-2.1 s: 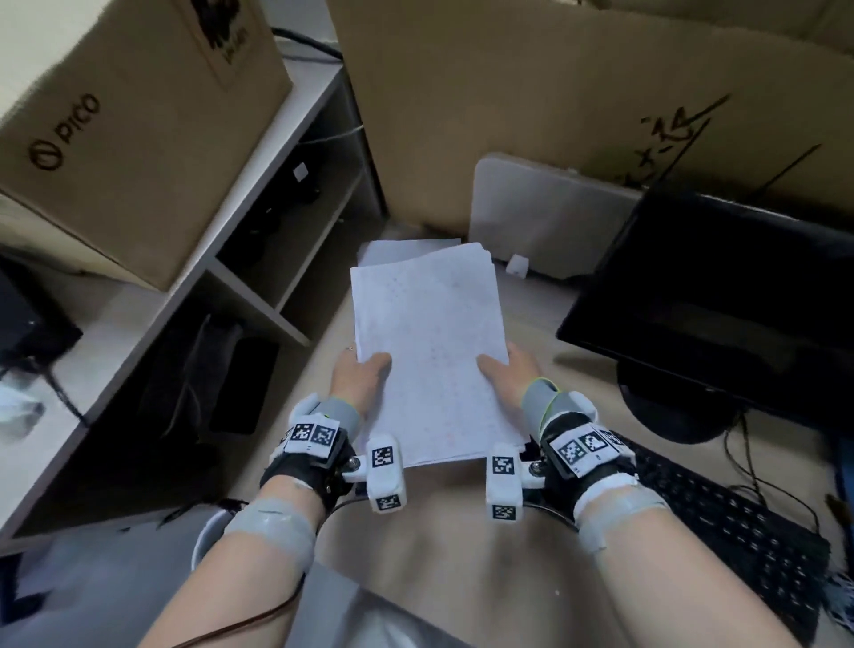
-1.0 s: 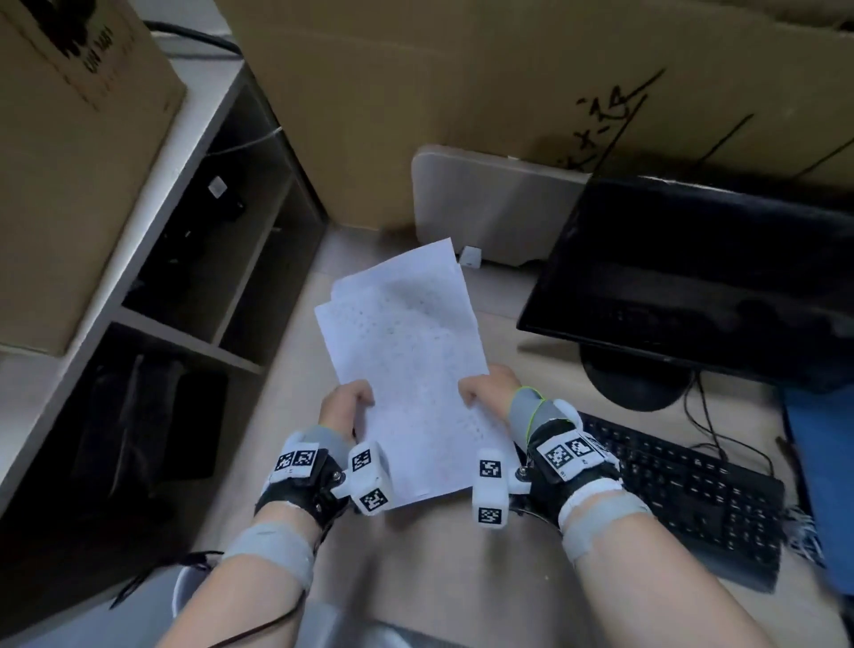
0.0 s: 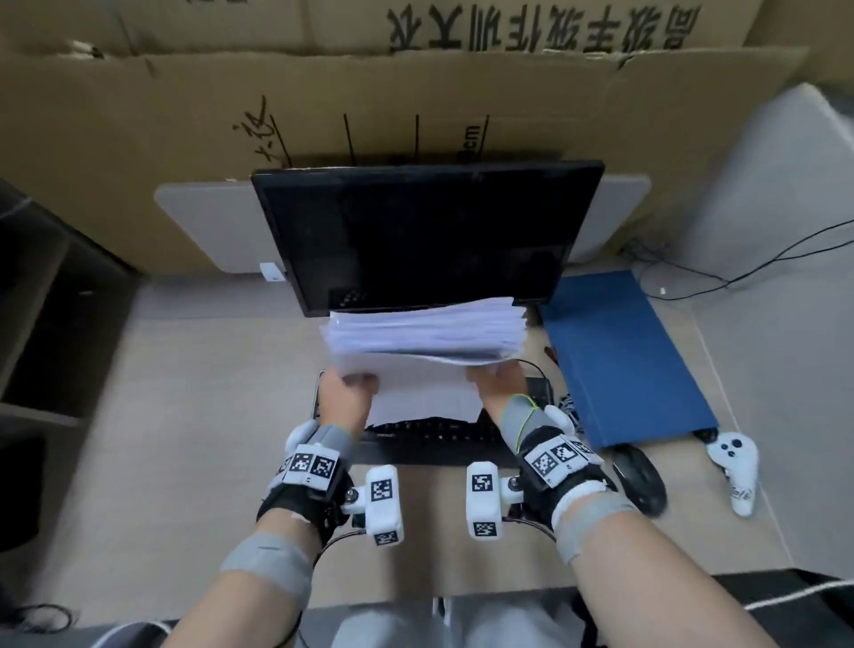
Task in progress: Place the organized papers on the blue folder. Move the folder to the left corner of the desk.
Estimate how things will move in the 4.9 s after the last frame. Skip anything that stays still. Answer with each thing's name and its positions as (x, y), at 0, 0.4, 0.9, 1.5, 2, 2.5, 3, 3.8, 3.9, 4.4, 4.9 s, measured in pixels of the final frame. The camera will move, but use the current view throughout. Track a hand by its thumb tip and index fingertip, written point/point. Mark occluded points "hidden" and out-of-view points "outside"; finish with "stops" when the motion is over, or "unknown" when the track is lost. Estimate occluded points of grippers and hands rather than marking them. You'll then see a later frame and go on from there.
stack of white papers: (424, 358) (540, 372) (591, 386) (584, 373) (587, 399) (429, 435) (268, 428) (226, 388) (226, 383) (222, 373) (221, 374)
blue folder: (623, 357) (623, 357) (623, 357) (623, 357) (570, 403) (428, 432) (267, 429) (226, 389) (225, 384) (217, 369) (211, 367)
left hand: (376, 383)/(374, 380) (529, 389)/(523, 375) (600, 364)/(588, 365) (582, 340)/(576, 352) (584, 373)/(572, 382) (382, 448)/(358, 443) (163, 455)/(141, 460) (96, 390)/(80, 372) (100, 384)/(95, 359) (107, 362)/(96, 350) (128, 365)/(108, 362)
right hand: (467, 369)/(471, 376) (603, 374)/(604, 371) (673, 349)/(675, 340) (659, 337)/(668, 338) (672, 374)/(683, 375) (471, 414)/(491, 418) (291, 409)/(298, 418) (230, 361)/(255, 358) (229, 359)/(245, 358) (217, 346)/(244, 341) (217, 344)/(235, 335)

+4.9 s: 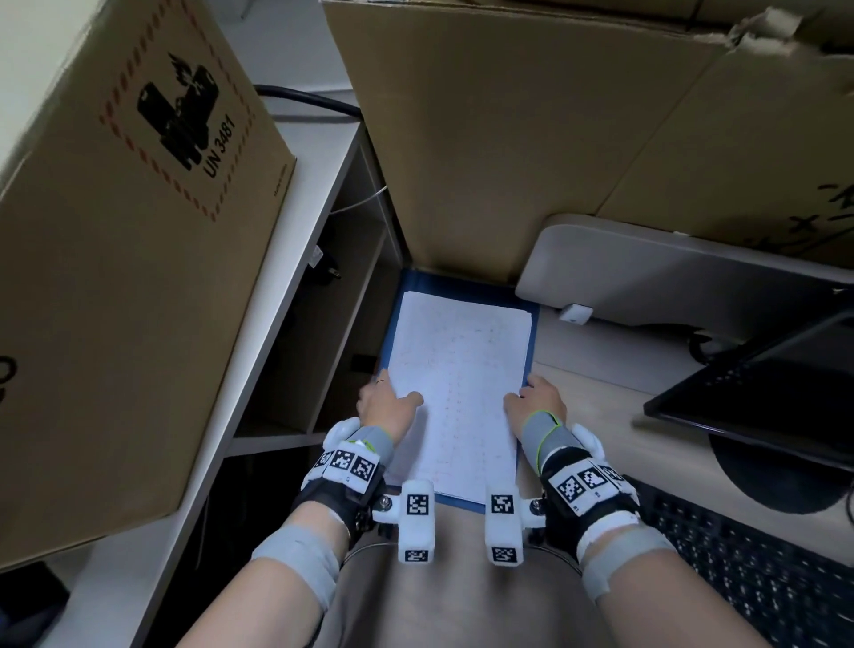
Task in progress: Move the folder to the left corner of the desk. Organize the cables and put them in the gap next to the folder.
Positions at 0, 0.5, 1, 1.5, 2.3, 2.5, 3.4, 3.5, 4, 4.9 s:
stack of white papers: (458, 393) (456, 389) (463, 384) (462, 385) (459, 383) (457, 383) (439, 376) stops
left hand: (416, 396)/(384, 374) (419, 393)/(397, 376) (422, 383)/(418, 371) (425, 395)/(392, 366) (406, 408)/(376, 387) (407, 420)/(377, 402) (732, 549)/(734, 559) (827, 588)/(828, 602) outside outside
right hand: (510, 397)/(520, 382) (510, 398)/(516, 396) (511, 401)/(514, 400) (511, 401)/(511, 392) (516, 432)/(516, 433) (505, 439)/(506, 438) outside outside outside outside

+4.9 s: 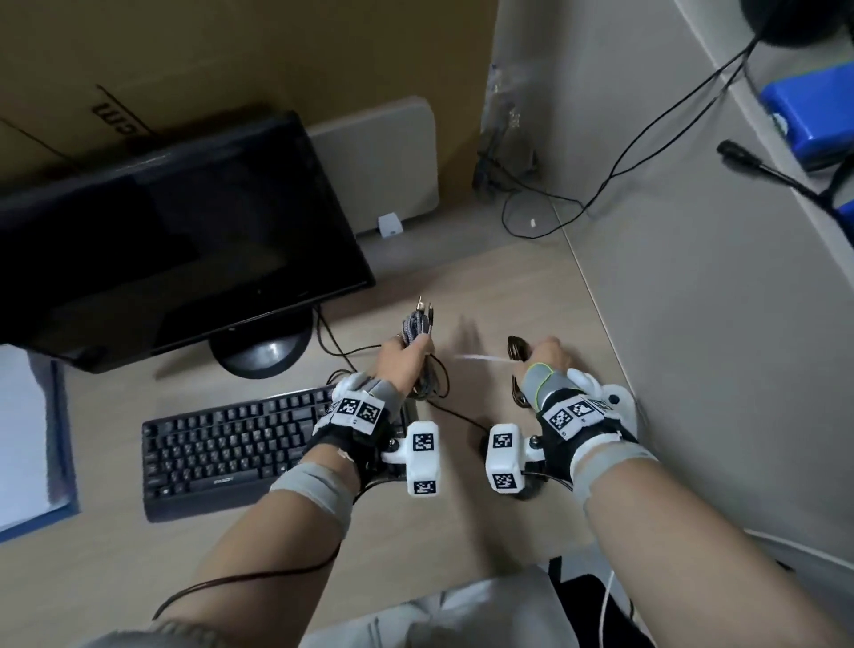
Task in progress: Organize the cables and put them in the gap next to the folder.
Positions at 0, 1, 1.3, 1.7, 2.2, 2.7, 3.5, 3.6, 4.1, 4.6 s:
stack of white papers: (27, 438) (27, 438) (27, 438) (27, 438) (26, 421) (31, 423) (34, 425) (9, 431) outside outside
gray cable bundle: (419, 341) outside outside outside outside outside outside outside outside outside
black cable bundle: (519, 363) (10, 522) outside outside outside (22, 383) outside outside outside outside
left hand: (433, 341)/(428, 351) outside/(33, 481) outside outside outside outside outside outside outside outside
right hand: (525, 358)/(533, 350) outside/(40, 482) outside outside outside outside/(32, 401) outside/(3, 436) outside outside outside

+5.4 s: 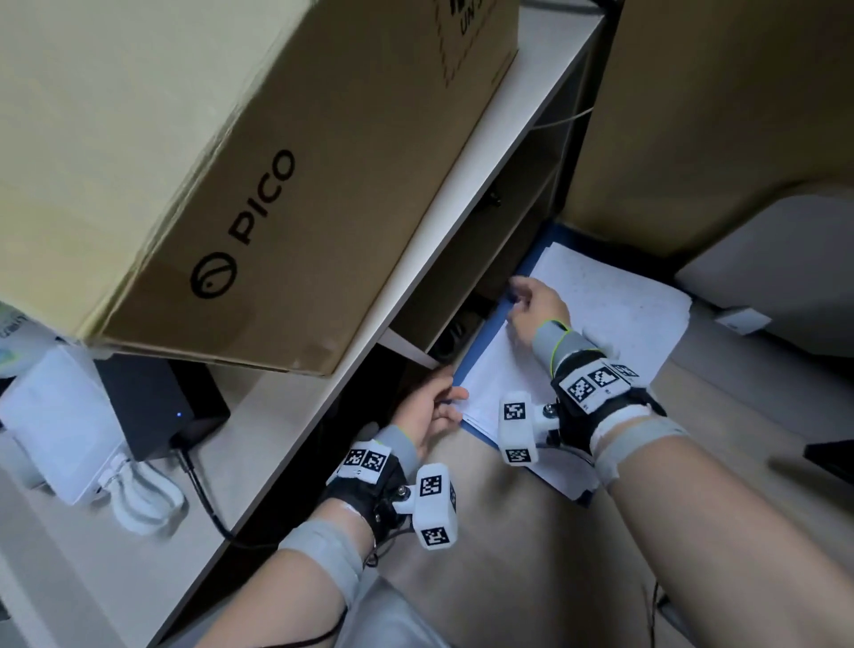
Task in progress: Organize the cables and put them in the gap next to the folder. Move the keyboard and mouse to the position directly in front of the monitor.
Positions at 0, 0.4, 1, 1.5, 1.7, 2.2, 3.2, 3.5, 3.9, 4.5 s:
stack of white papers: (587, 345) (587, 345) (587, 345) (587, 345) (587, 345) (587, 345) (566, 359) (574, 356) (572, 348) (569, 344)
left hand: (447, 375)/(455, 371) (439, 380)/(448, 377) (430, 380)/(440, 379) (432, 379)/(444, 387) (477, 397)/(482, 406) (568, 519)/(570, 536) (554, 461)/(542, 465) (567, 459)/(553, 465) (534, 439)/(530, 450) (513, 432)/(503, 431)
right hand: (517, 311)/(512, 281) (472, 312)/(479, 305) (472, 368)/(473, 355) (488, 363)/(476, 340) (535, 379)/(524, 353) (660, 529)/(658, 502) (628, 497)/(639, 498) (641, 518)/(632, 509) (611, 450)/(613, 450) (616, 439)/(616, 429)

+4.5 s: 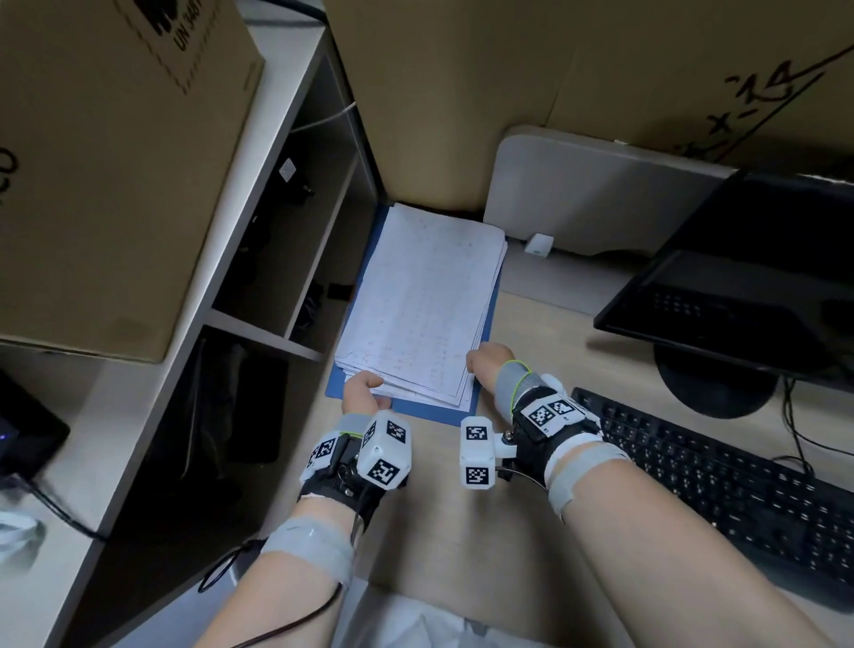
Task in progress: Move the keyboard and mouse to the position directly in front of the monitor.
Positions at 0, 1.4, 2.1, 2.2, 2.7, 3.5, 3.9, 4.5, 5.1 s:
black keyboard: (714, 488) (714, 488) (714, 488) (714, 488) (714, 488) (625, 464) (626, 463) (648, 466) (672, 457)
left hand: (388, 384)/(384, 390) (427, 373)/(414, 383) (712, 502)/(722, 506) (745, 516)/(758, 524) outside (755, 493)/(677, 488) (688, 500)/(620, 503) (627, 450)/(564, 443) (632, 455)/(570, 441)
right hand: (473, 363)/(477, 357) (512, 378)/(515, 371) (819, 564)/(790, 528) outside/(830, 552) outside outside outside (836, 523)/outside (852, 504)/outside

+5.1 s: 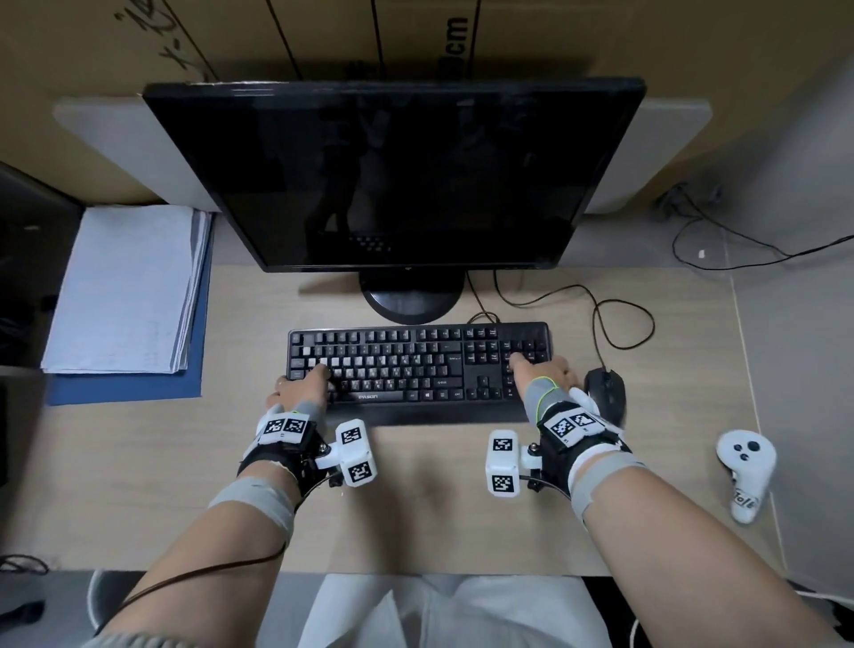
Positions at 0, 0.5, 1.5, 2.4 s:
white VR controller: (747, 470) (747, 470) (746, 456) (652, 240)
left hand: (325, 376)/(290, 382) (352, 345)/(304, 349) (640, 346)/(616, 327) (591, 283)/(569, 275)
right hand: (514, 363)/(558, 370) (513, 366)/(563, 363) (727, 454)/(733, 459) (642, 251)/(647, 247)

